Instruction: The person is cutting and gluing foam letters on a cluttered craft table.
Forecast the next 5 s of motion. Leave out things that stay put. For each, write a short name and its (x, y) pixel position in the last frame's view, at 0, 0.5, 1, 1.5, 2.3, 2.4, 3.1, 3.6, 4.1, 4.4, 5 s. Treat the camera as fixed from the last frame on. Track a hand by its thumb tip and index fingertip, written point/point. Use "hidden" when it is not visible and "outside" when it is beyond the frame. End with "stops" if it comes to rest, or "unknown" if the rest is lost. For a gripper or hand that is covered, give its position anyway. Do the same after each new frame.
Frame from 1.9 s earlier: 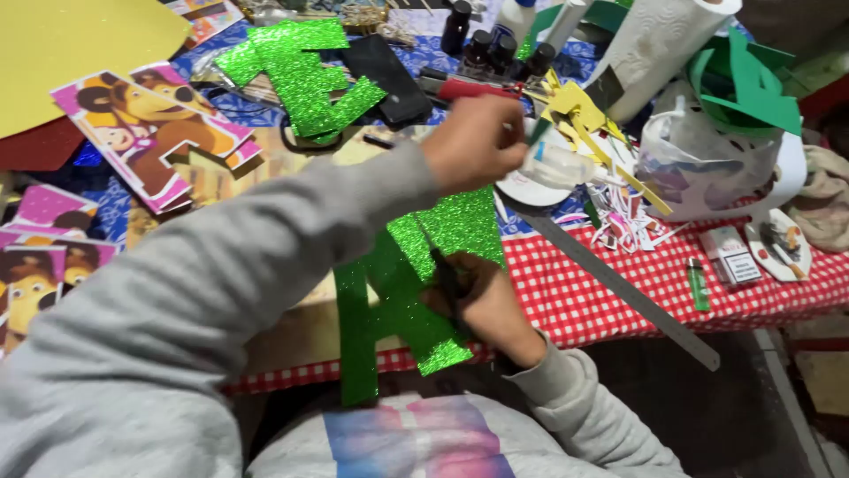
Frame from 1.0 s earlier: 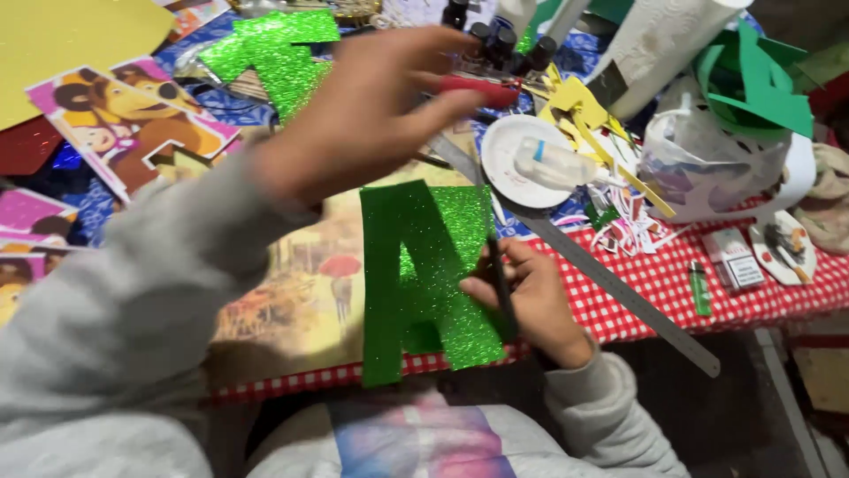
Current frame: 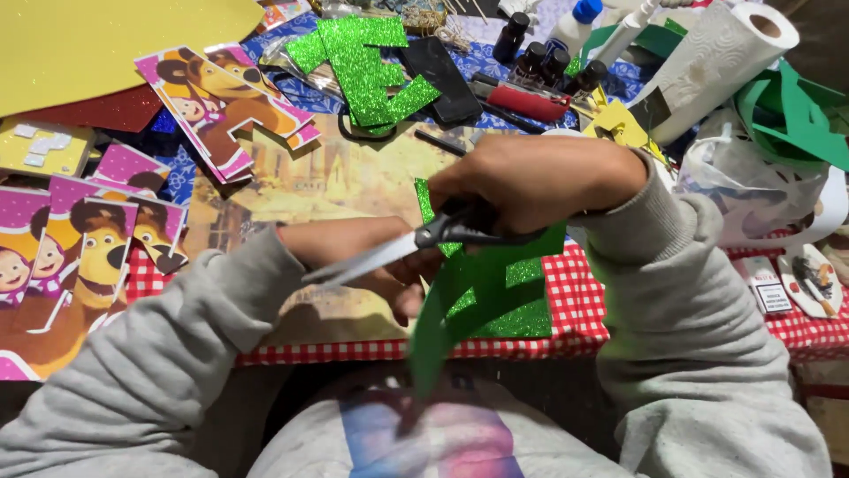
green glitter foam letter A: (471, 285) (477, 242) (440, 205) (451, 228) (453, 229) (454, 229) (448, 221) (408, 196) (433, 216) (435, 220) (418, 211)
black-handled scissors: (431, 236) (555, 103) (488, 349) (480, 354) (478, 355) (478, 355) (483, 358) (480, 342) (473, 354) stops
left hand: (410, 324)/(428, 309) (433, 285)/(424, 278) (415, 253)/(415, 222) (429, 268)/(429, 256) (436, 272)/(436, 251) (436, 271)/(437, 251) (428, 268)/(428, 256) (390, 245)/(390, 225) (412, 262)/(412, 242) (415, 264)/(414, 244) (407, 260)/(406, 239)
right hand: (484, 233)/(454, 220) (521, 120)/(528, 62) (458, 363)/(454, 349) (439, 354)/(435, 325) (439, 339)/(438, 328) (441, 335)/(437, 329) (435, 344)/(433, 333) (452, 350)/(451, 347) (427, 341)/(426, 333) (427, 339)/(427, 335) (433, 345)/(431, 332)

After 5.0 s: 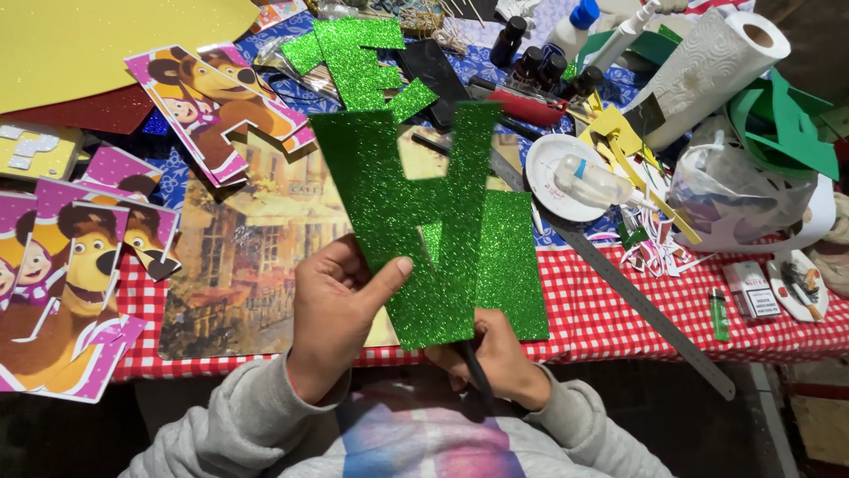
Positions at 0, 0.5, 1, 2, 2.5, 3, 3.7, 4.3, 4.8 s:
green glitter foam letter A: (418, 215) (375, 151) (394, 122) (147, 151) (181, 214) (147, 211) (4, 191) (44, 206) (176, 212)
black-handled scissors: (471, 358) (498, 290) (434, 242) (276, 172) stops
green glitter foam sheet: (501, 266) (501, 266) (501, 266) (495, 256) (491, 256) (470, 250) (339, 234) stops
cartoon-printed paper letter A with white back: (219, 113) (219, 113) (219, 113) (219, 113) (219, 113) (219, 113) (219, 113) (183, 67) (383, 147)
left hand: (406, 265)/(405, 243) (356, 199)/(353, 172) (362, 176)/(364, 123) (80, 179)/(106, 202) (95, 247)/(102, 250) (72, 250)/(86, 253) outside outside (83, 244)/(98, 248)
right hand: (430, 350)/(429, 338) (518, 322)/(510, 268) (451, 255)/(450, 212) (518, 302)/(557, 284) (518, 298)/(561, 275) (498, 289)/(532, 251) (349, 186)/(356, 172) (273, 106)/(295, 65) (482, 200)/(482, 193)

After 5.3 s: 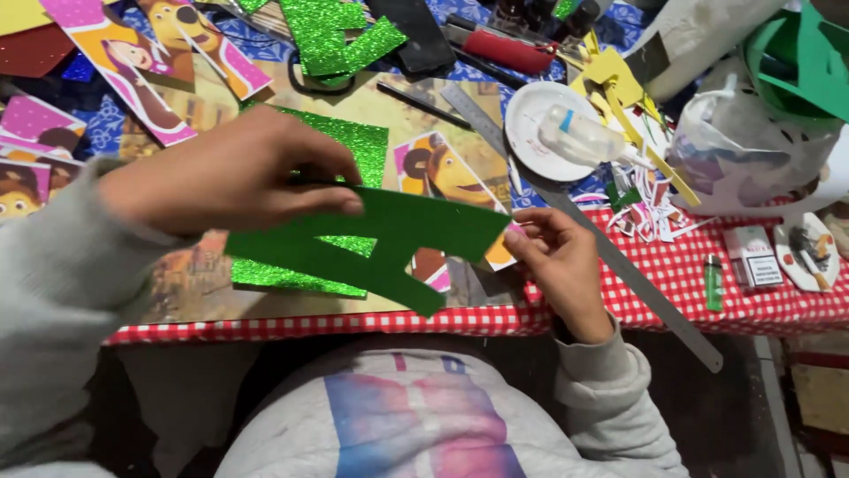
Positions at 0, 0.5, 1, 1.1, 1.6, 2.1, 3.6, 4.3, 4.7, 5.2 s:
green glitter foam letter A: (385, 242) (437, 237) (433, 230) (434, 227) (445, 189) (393, 201) (419, 237) (418, 221) (412, 215) (415, 209)
green glitter foam sheet: (316, 206) (316, 206) (316, 206) (301, 188) (265, 171) (256, 165) stops
cartoon-printed paper letter A with white back: (448, 193) (458, 211) (454, 200) (456, 196) (455, 114) (392, 207) (415, 239) (415, 221) (409, 214) (414, 209)
left hand: (350, 202)/(346, 187) (438, 199)/(442, 180) (359, 197)/(358, 164) (356, 295)/(377, 239) (330, 289)/(335, 244) (400, 235)/(407, 211) (409, 240)/(417, 244) (378, 254)/(368, 216) (384, 281)/(368, 223) (369, 278)/(369, 236)
right hand: (509, 238)/(513, 218) (500, 243)/(499, 232) (493, 248)/(497, 235) (494, 246)/(497, 235) (528, 237)/(542, 215) (425, 329)/(421, 295) (447, 242)/(452, 225) (435, 209)/(460, 205) (455, 193)/(467, 179) (425, 170)/(432, 129)

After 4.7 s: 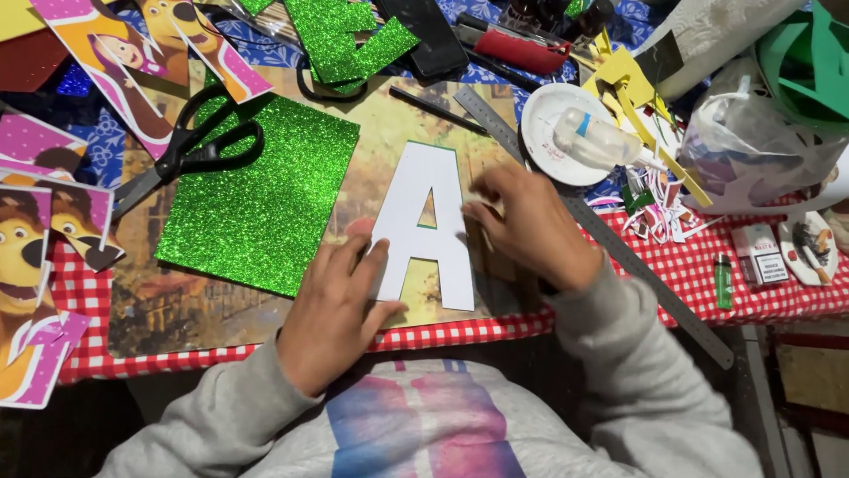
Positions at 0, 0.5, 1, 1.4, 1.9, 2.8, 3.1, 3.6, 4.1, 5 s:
green glitter foam letter A: (424, 232) (423, 213) (431, 201) (433, 222) (436, 249) stops
cartoon-printed paper letter A with white back: (422, 232) (424, 225) (423, 221) (430, 220) (428, 226) (426, 240) (420, 236) (401, 236) (401, 236) (438, 232)
clear plastic glue bottle: (602, 139) (602, 139) (602, 139) (602, 139) (575, 127) (499, 117) (500, 117) (522, 110) (524, 113) (527, 117)
left hand: (396, 301)/(378, 242) (379, 297)/(378, 254) (379, 292)/(381, 253) (433, 248)/(444, 210) (424, 260)/(439, 222) (400, 276)/(416, 258) (408, 288)/(414, 235) (470, 285)/(469, 289) (750, 178)/(773, 130) (410, 249)/(421, 231)
right hand: (465, 206)/(476, 191) (432, 181)/(438, 137) (438, 163)/(436, 136) (437, 161)/(442, 144) (566, 150)/(570, 103) (536, 73)/(496, 87) (533, 80)/(494, 87) (558, 81)/(517, 81) (532, 102)/(516, 94) (544, 77)/(517, 89)

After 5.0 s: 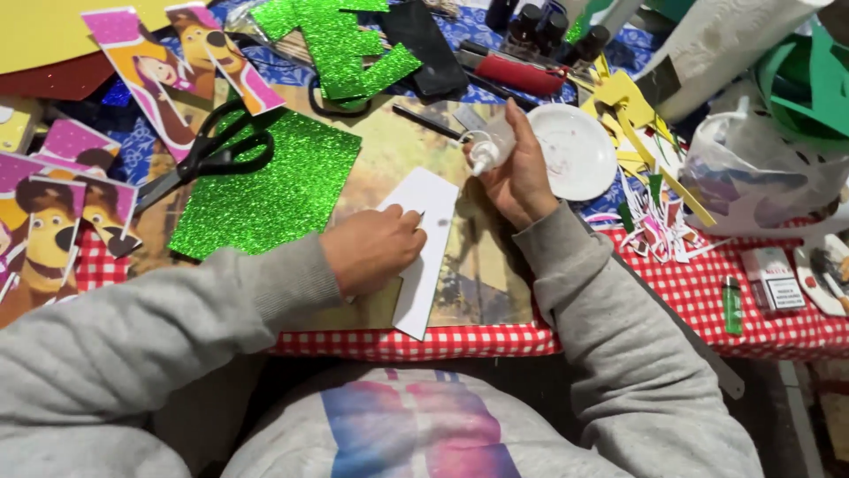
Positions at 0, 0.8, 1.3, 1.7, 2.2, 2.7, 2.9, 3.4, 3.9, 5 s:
green glitter foam letter A: (382, 247) (382, 247) (382, 247) (382, 247) (382, 247) (390, 233) (404, 225) stops
cartoon-printed paper letter A with white back: (414, 246) (407, 247) (404, 249) (373, 248) (245, 161) (223, 157) stops
clear plastic glue bottle: (497, 138) (490, 138) (496, 137) (499, 136) (495, 135) (491, 120) (459, 136) (380, 199) (375, 208) (397, 215)
left hand: (390, 262)/(400, 245) (399, 259)/(425, 236) (376, 267)/(405, 236) (356, 280)/(383, 229) (259, 181)/(270, 165) (436, 358)/(422, 277) (455, 340)/(440, 259) (455, 377)/(429, 266) stops
right hand: (515, 103)/(492, 115) (516, 100)/(490, 115) (521, 98)/(490, 119) (523, 97)/(493, 118) (522, 96)/(492, 115) (511, 112)/(492, 105) (457, 154)/(467, 104) (366, 245)/(363, 205) (371, 260)/(351, 204) (381, 265)/(375, 220)

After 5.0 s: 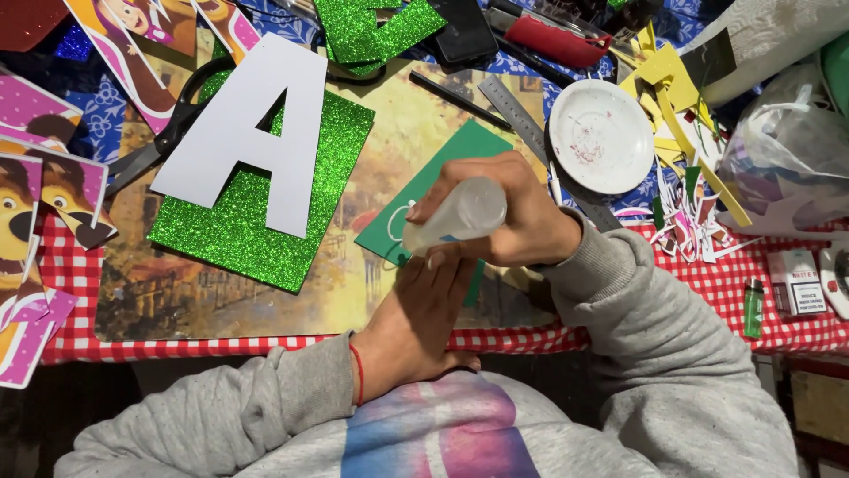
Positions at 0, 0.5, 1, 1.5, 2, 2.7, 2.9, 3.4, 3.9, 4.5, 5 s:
clear plastic glue bottle: (459, 215) (452, 205) (438, 222) (434, 223) (435, 222) (436, 222) (437, 222) (437, 225) (429, 216) (426, 188) (439, 166)
left hand: (480, 367)/(465, 255) (478, 371)/(463, 255) (479, 367)/(463, 263) (477, 367)/(460, 274) (479, 368)/(466, 266) (482, 371)/(461, 265) (483, 372)/(464, 265) (481, 371)/(462, 268) (483, 373)/(466, 267) (485, 374)/(469, 257) (488, 373)/(474, 250)
right hand: (430, 266)/(424, 215) (426, 258)/(413, 185) (428, 259)/(406, 216) (426, 267)/(405, 228) (430, 265)/(399, 205) (416, 263)/(423, 217) (413, 267)/(425, 217) (410, 270)/(427, 221) (400, 265)/(419, 213) (394, 237)/(412, 186) (405, 210)/(428, 164)

